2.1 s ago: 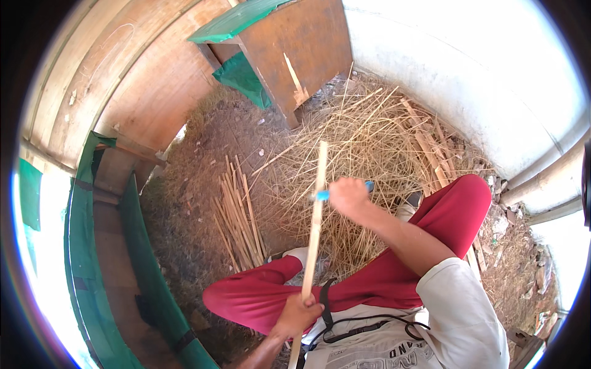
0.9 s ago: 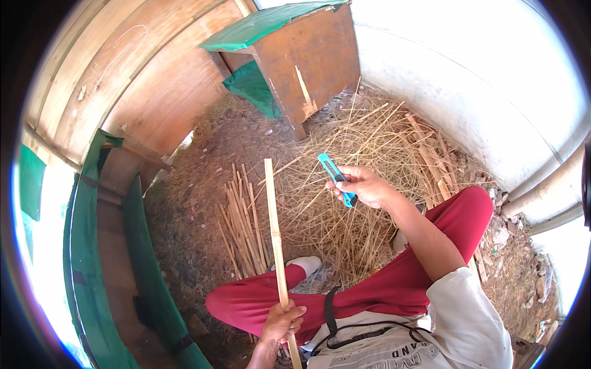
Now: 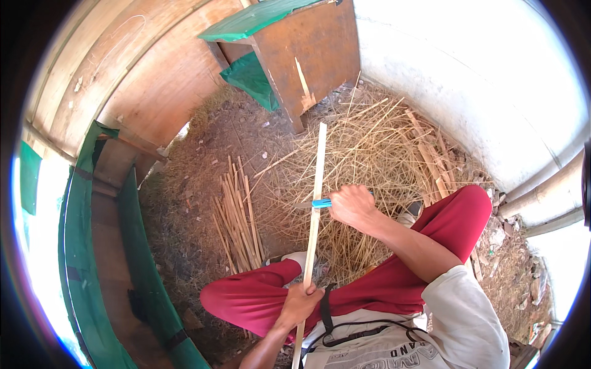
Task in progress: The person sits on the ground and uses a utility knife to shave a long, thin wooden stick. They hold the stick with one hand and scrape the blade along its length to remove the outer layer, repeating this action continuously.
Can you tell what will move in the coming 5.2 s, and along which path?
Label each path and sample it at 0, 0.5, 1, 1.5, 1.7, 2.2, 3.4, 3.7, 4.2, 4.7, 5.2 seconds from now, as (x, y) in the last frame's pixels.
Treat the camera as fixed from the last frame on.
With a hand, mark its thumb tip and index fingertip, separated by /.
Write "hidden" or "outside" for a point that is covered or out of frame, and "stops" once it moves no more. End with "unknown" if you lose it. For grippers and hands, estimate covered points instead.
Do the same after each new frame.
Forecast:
long thin wooden stick: (312, 244) (310, 252) (324, 272) (294, 270) (292, 255) (306, 246) (290, 251) (295, 252) (309, 248) (308, 240) (307, 246)
blue utility knife: (332, 201) (333, 207) (359, 184) (345, 182) (329, 209) (338, 205) (346, 179) (344, 181) (336, 187) (342, 179) (336, 208)
left hand: (322, 291)/(307, 299) (320, 299)/(306, 306) (320, 335)/(306, 338) (302, 333)/(290, 339) (302, 305)/(291, 314) (304, 285)/(300, 287) (303, 310)/(292, 318) (312, 307)/(296, 315) (320, 306)/(302, 307) (316, 286)/(302, 296) (314, 286)/(302, 296)
right hand: (340, 204)/(344, 207) (345, 205)/(347, 209) (360, 186)/(362, 188) (345, 184)/(350, 189) (332, 212)/(334, 211) (339, 204)/(342, 207) (328, 183)/(347, 188) (325, 186)/(342, 192) (317, 197)/(319, 201) (323, 188)/(325, 191) (338, 214)/(345, 215)

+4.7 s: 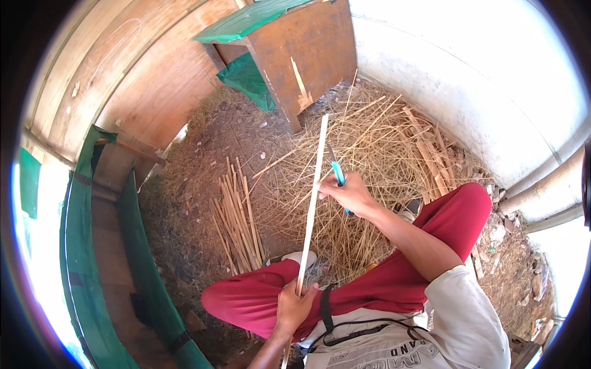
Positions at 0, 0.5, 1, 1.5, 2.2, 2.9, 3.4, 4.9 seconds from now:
long thin wooden stick: (307, 240) (306, 246) (295, 255) (283, 245) (286, 234) (293, 235) (303, 234) (332, 253)
blue utility knife: (340, 178) (335, 208) (362, 173) (352, 165) (361, 148) (354, 166) (355, 170) (372, 171)
left hand: (316, 286)/(303, 296) (314, 286)/(302, 296) (300, 326)/(289, 336) (302, 307)/(290, 318) (306, 299)/(295, 311) (310, 298)/(299, 310) (315, 294)/(302, 306) (309, 313)/(315, 322)
right hand: (321, 188)/(323, 190) (337, 214)/(343, 214) (359, 175)/(366, 179) (344, 157)/(337, 167) (359, 152)/(350, 142) (350, 172)/(336, 157) (351, 177)/(351, 179) (374, 175)/(375, 175)

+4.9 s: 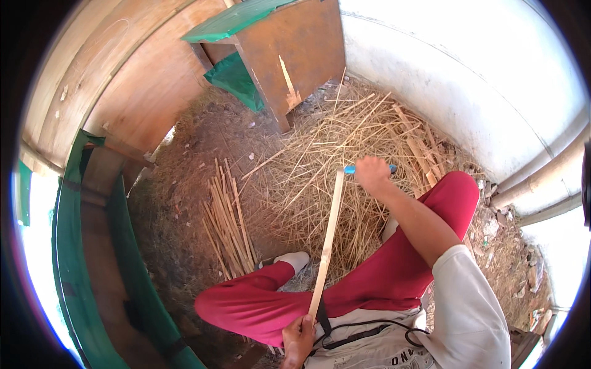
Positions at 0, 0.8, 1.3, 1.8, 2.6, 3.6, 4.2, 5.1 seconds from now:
long thin wooden stick: (326, 254) (297, 232) (308, 248) (303, 270) (296, 227) (317, 264) (310, 255) (269, 255)
blue utility knife: (363, 170) (334, 201) (338, 198) (372, 170) (332, 198) (354, 177) (337, 195) (363, 180)
left hand: (306, 315)/(312, 324) (290, 280)/(292, 280) (305, 286)/(312, 297) (292, 337)/(292, 343) (287, 279)/(289, 281) (302, 309)/(311, 319) (295, 300)/(307, 308) (263, 312)/(274, 322)
right hand: (365, 173)/(366, 174) (333, 204)/(340, 206) (341, 200)/(343, 204) (368, 171)/(371, 172) (326, 202)/(333, 202) (355, 176)/(358, 178) (337, 204)/(339, 204) (360, 181)/(363, 179)

